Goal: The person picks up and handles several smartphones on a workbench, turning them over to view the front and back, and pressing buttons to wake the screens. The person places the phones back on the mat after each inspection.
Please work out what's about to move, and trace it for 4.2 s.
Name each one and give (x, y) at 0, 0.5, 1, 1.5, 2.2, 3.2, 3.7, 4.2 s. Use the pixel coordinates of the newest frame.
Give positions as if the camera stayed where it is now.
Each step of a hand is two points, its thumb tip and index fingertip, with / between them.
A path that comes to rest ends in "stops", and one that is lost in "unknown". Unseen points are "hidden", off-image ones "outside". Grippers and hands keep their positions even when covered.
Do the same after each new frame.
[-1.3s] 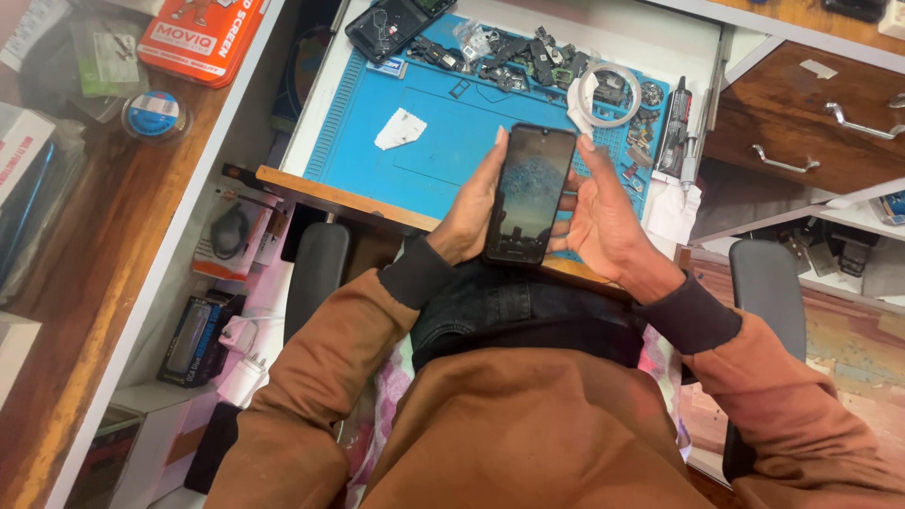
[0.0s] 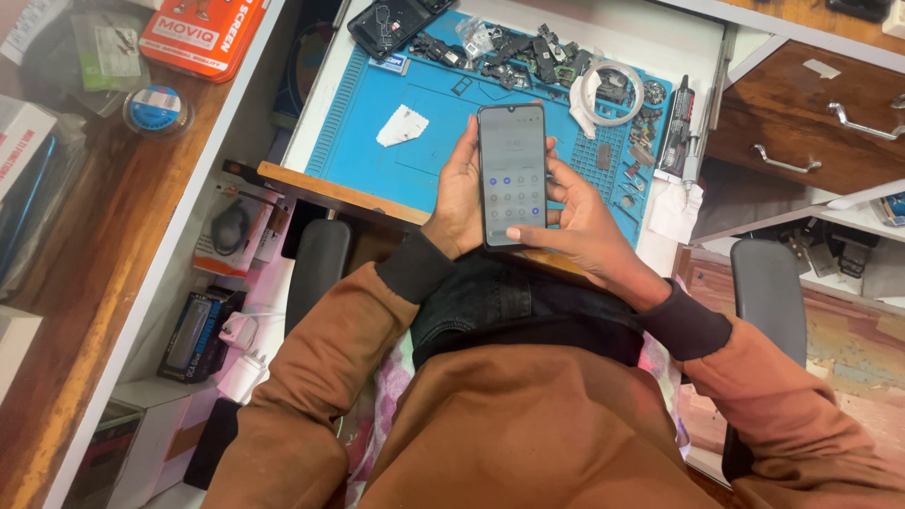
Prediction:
black touchscreen smartphone: (513, 175) (509, 175) (512, 177) (512, 177) (511, 178) (513, 178) (512, 182) (549, 156)
left hand: (468, 119)/(540, 122) (467, 113)/(536, 115) (472, 116)/(537, 110) (472, 115)/(537, 116) (470, 115)/(536, 115) (471, 115)/(538, 110) (469, 116)/(531, 117) (538, 160)/(531, 123)
right hand: (514, 235)/(523, 156) (540, 218)/(526, 154) (531, 200)/(520, 159) (525, 203)/(519, 161) (523, 220)/(517, 166) (512, 226)/(506, 174) (528, 210)/(512, 174) (578, 156)/(551, 146)

